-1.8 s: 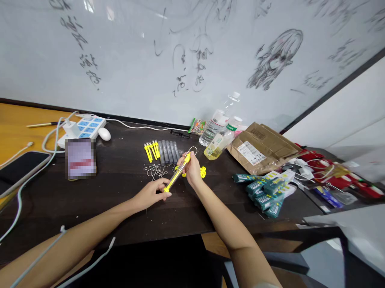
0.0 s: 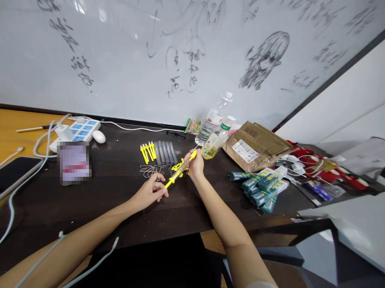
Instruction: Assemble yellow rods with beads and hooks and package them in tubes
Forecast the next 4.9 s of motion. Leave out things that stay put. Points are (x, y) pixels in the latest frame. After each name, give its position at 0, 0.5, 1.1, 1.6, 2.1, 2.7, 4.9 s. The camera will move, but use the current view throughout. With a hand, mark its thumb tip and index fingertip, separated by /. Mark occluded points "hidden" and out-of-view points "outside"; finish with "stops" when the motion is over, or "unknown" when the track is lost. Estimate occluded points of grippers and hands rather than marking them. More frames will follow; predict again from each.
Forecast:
assembled yellow and clear tube spring scale: (182, 167) (183, 170) (176, 175) (177, 173) (182, 169) (169, 173) (149, 177)
left hand: (168, 190)/(163, 182) (171, 195)/(163, 193) (170, 198)/(162, 195) (170, 199)/(162, 197) (170, 196)/(162, 195) (166, 190)/(164, 182) (157, 175)/(154, 169)
right hand: (200, 148)/(191, 152) (198, 148)/(190, 153) (187, 151)/(180, 157) (190, 150)/(182, 156) (196, 148)/(188, 154) (180, 155)/(173, 159) unknown

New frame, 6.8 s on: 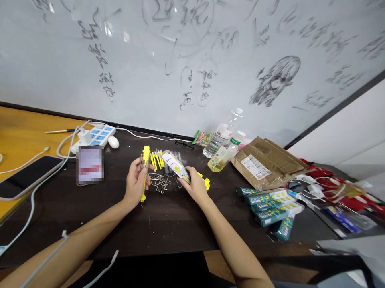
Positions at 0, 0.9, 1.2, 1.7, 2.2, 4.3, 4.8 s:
assembled yellow and clear tube spring scale: (145, 170) (155, 166) (174, 160) (173, 151) (182, 146) (144, 136) hidden
long teal and white packaging box: (177, 167) (175, 172) (186, 182) (176, 177) (175, 176) (167, 176) (171, 184)
left hand: (146, 168)/(145, 160) (154, 176)/(154, 160) (169, 173)/(172, 157) (170, 165)/(176, 146) (169, 156)/(176, 140) (164, 144)/(161, 135) (188, 163)/(200, 157)
right hand: (180, 179)/(184, 169) (175, 185)/(183, 164) (179, 168)/(185, 152) (176, 162)/(190, 153) (170, 167)/(185, 156) (160, 178)/(175, 157) (168, 174)/(182, 154)

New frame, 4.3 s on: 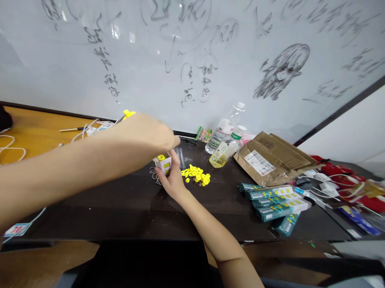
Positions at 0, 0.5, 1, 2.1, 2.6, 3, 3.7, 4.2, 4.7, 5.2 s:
long teal and white packaging box: (163, 168) (167, 176) (173, 166) (170, 170) (170, 166) (170, 178) (167, 190) (166, 194) stops
left hand: (159, 138)/(157, 130) (179, 154)/(191, 148) (175, 155)/(178, 139) (177, 157)/(175, 136) (171, 155)/(167, 138) (172, 162)/(168, 144) (170, 162)/(169, 155) (172, 165)/(172, 160) stops
right hand: (157, 170)/(170, 149) (164, 166)/(178, 147) (169, 163)/(184, 147) (180, 144)/(178, 146) (177, 150)/(181, 138) (174, 159)/(181, 146) (172, 163)/(171, 156) (176, 160)/(171, 161) (176, 162)/(173, 158) (177, 160)/(174, 159)

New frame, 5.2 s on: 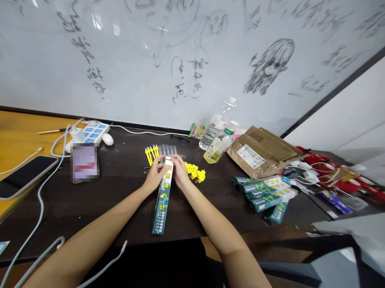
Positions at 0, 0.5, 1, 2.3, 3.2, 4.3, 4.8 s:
long teal and white packaging box: (163, 196) (162, 197) (161, 187) (158, 165) (240, 161) (236, 165) (236, 165)
yellow plastic rod: (148, 157) (148, 157) (148, 157) (148, 157) (148, 157) (140, 156) (142, 162)
yellow plastic rod: (150, 156) (150, 156) (150, 156) (150, 156) (150, 156) (148, 157) (143, 159)
left hand: (169, 167)/(166, 157) (168, 166)/(166, 158) (159, 160)/(156, 153) (145, 147)/(139, 138) (148, 166)/(151, 166) stops
right hand: (172, 159)/(169, 158) (171, 161)/(168, 159) (165, 164)/(164, 156) (172, 180)/(169, 171) (245, 166)/(244, 165) (194, 171)/(190, 170) (193, 169)/(188, 169)

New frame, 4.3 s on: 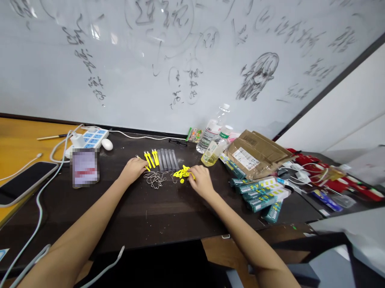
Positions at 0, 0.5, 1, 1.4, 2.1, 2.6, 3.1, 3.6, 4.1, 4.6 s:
yellow plastic rod: (140, 160) (142, 165) (164, 180) (159, 180) stops
small yellow bead cap: hidden hidden hidden hidden hidden hidden (199, 174) (193, 167) (167, 176) (165, 177)
left hand: (146, 167)/(148, 168) (147, 167)/(149, 168) (161, 183)/(166, 180) (161, 182)/(165, 178) (161, 181)/(165, 179) stops
right hand: (192, 174)/(189, 172) (191, 172)/(187, 172) (200, 167)/(196, 165) (202, 168)/(199, 169) (207, 171)/(202, 169) (200, 171)/(198, 170) (204, 177)/(198, 175) (193, 167)/(196, 168) (168, 176)/(171, 176) (166, 180)/(170, 179)

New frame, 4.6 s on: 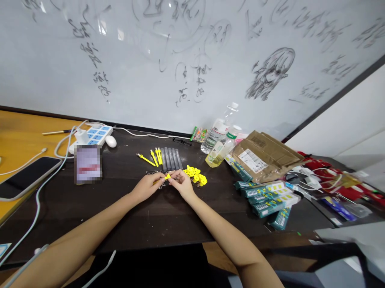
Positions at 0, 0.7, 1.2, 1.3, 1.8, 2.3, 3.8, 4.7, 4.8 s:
right hand: (169, 180)/(173, 178) (168, 183)/(167, 178) (167, 184)/(168, 181) (168, 183)/(168, 179) (170, 182)/(170, 180) (184, 172)/(183, 173) (180, 179)/(176, 179) (174, 181)/(174, 180) (175, 176)/(176, 175)

